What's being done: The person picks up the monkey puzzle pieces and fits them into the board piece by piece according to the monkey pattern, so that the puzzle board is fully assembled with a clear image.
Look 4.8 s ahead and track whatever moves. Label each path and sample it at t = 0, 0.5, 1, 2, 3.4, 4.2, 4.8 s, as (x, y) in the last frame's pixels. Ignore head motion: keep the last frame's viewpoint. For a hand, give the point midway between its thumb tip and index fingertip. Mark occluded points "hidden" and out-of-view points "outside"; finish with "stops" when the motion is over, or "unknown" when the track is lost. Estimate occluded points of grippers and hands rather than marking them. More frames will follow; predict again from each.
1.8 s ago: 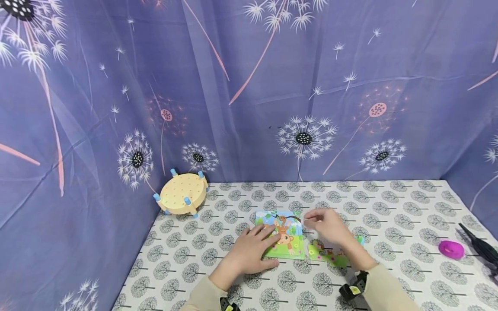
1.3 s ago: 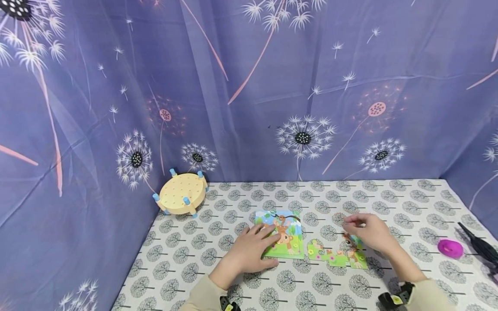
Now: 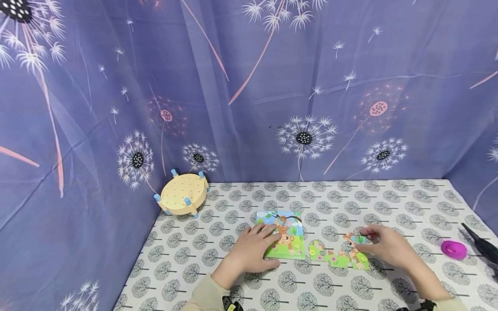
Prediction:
blue-green puzzle piece with orange patch: (356, 239) (355, 239) (350, 236) (295, 228) stops
left hand: (284, 248) (284, 248) (285, 246) (286, 245) (294, 246) (280, 243) (271, 240)
right hand: (359, 241) (361, 243) (358, 233) (304, 228) (314, 242) (323, 255) (318, 243)

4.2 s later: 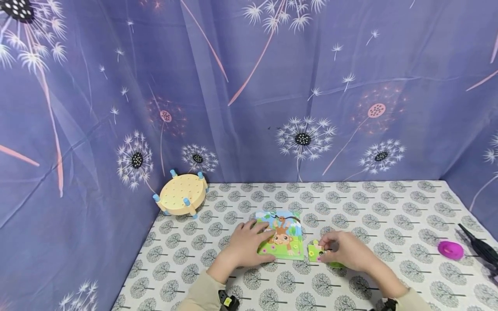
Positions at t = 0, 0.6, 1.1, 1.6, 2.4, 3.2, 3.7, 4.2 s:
green puzzle piece with yellow flowers: (315, 251) (310, 245) (277, 241) (263, 242) (263, 243) stops
left hand: (279, 243) (270, 240) stops
right hand: (321, 255) (316, 243) (285, 238) (270, 241) (275, 240) (333, 253) (340, 263) (340, 258)

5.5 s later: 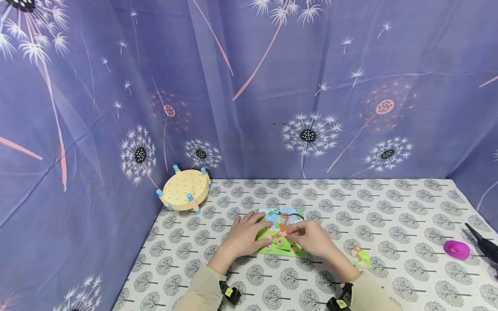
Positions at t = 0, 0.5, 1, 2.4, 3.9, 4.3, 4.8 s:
green puzzle piece with monkey arm: (362, 257) (362, 257) hidden (360, 256) (298, 243) stops
right hand: (289, 237) (286, 239) (314, 235) (363, 254) (301, 240) stops

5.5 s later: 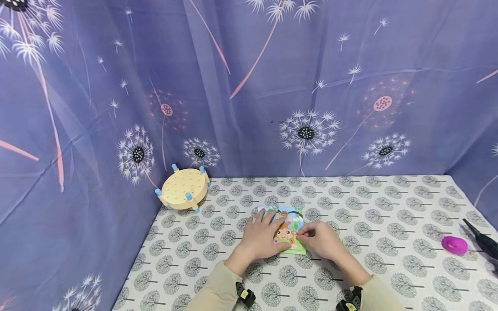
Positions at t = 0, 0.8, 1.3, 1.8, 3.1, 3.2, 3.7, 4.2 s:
left hand: (291, 230) (295, 250) (296, 264) (295, 261) (293, 257) stops

